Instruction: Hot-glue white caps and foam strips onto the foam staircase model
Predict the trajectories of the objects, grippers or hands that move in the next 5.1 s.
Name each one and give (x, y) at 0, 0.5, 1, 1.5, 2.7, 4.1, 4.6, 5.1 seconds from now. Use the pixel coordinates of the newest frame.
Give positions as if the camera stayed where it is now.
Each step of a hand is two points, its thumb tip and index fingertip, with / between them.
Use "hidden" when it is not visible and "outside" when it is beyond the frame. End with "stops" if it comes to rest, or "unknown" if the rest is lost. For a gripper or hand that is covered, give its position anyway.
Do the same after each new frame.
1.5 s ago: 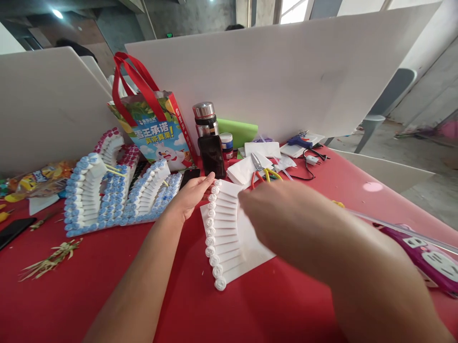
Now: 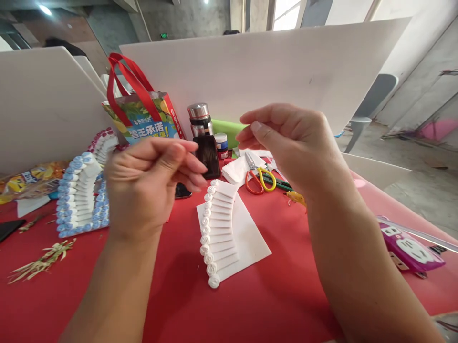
white foam staircase model: (225, 233) (225, 233) (225, 233) (225, 233) (225, 233) (225, 233) (225, 246) (218, 234)
left hand: (188, 145)/(195, 149) (315, 279)/(344, 287) outside outside outside (177, 195)/(183, 190) (231, 233)/(192, 200) (224, 230)/(184, 199)
right hand: (252, 127)/(241, 125) (285, 273)/(266, 247) outside outside outside unknown

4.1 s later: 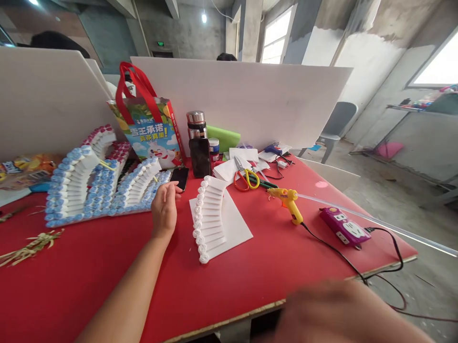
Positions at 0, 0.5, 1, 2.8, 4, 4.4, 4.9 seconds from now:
white foam staircase model: (215, 219) (214, 217) (209, 212) hidden (130, 223) stops
green and black utility knife: (266, 185) (266, 185) (266, 185) (266, 185) (266, 185) (268, 176) (271, 165)
left hand: (172, 186)/(176, 183) (217, 220)/(185, 192) (211, 218)/(178, 189) unknown

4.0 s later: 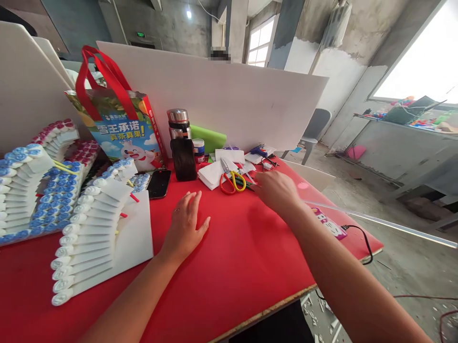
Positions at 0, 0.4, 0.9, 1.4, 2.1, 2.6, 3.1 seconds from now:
green and black utility knife: (250, 185) (254, 177) (259, 168) (245, 138) (244, 161) (253, 160) (252, 170)
left hand: (208, 215)/(204, 192) (203, 215)/(201, 196) (202, 215)/(201, 198) (202, 217)/(205, 206) (202, 217)/(204, 205) (203, 218)/(206, 208) (203, 219)/(207, 211)
right hand: (259, 188)/(261, 193) (251, 188)/(246, 183) (277, 169)/(271, 165) (245, 140)/(251, 150) (241, 159)/(239, 167) (252, 161)/(256, 162) (253, 164)/(256, 160)

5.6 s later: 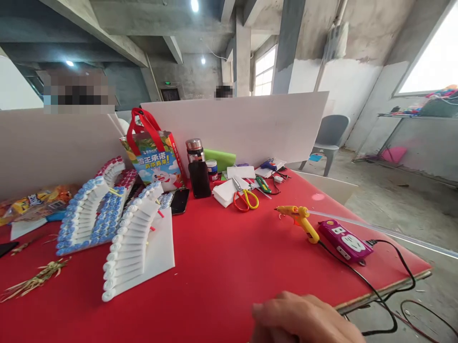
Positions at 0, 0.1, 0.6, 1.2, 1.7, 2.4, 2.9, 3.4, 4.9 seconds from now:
red and yellow scissors: (243, 195) (243, 195) (243, 195) (242, 193) (242, 194) (252, 197) (254, 202) (244, 213) (244, 213)
stack of white sheets: (225, 192) (225, 192) (225, 192) (227, 193) (228, 193) (222, 219) (227, 219) (224, 225) (214, 227)

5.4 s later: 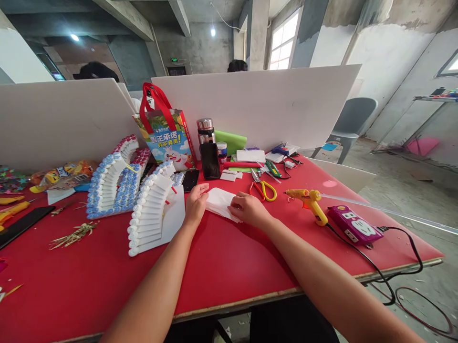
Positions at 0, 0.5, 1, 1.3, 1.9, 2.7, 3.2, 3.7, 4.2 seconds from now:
single thin white sheet: (222, 202) (227, 184) (231, 199) (242, 212) (243, 213) (244, 216) (243, 209) (250, 220) (239, 208)
left hand: (208, 195)/(209, 185) (212, 189)/(209, 176) (218, 190)/(220, 189) (231, 200)/(233, 200) (221, 197)/(225, 196) (231, 200)/(232, 199) (220, 199)/(223, 199) (227, 202)/(227, 205) (235, 203)/(233, 203)
right hand: (230, 208)/(233, 210) (244, 186)/(245, 193) (241, 188)/(244, 198) (234, 200)/(235, 200) (241, 195)/(238, 195) (234, 207)/(231, 204) (244, 204)/(237, 201) (246, 187)/(241, 189) (229, 204)/(235, 215)

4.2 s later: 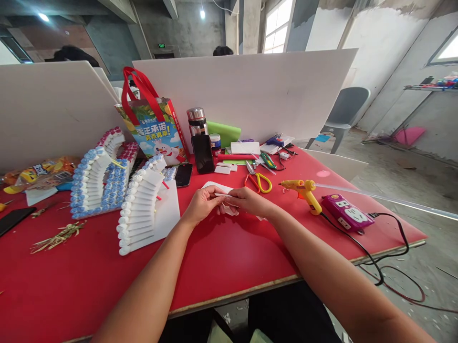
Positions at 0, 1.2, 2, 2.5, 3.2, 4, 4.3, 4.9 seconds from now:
single thin white sheet: (233, 201) (237, 204) (233, 205) (233, 206) (232, 206) (242, 208) (244, 211) (244, 213)
right hand: (222, 198)/(229, 209) (231, 192)/(235, 197) (231, 193)/(234, 200) (232, 196)/(235, 205) (231, 192)/(231, 202) (228, 190)/(233, 190) stops

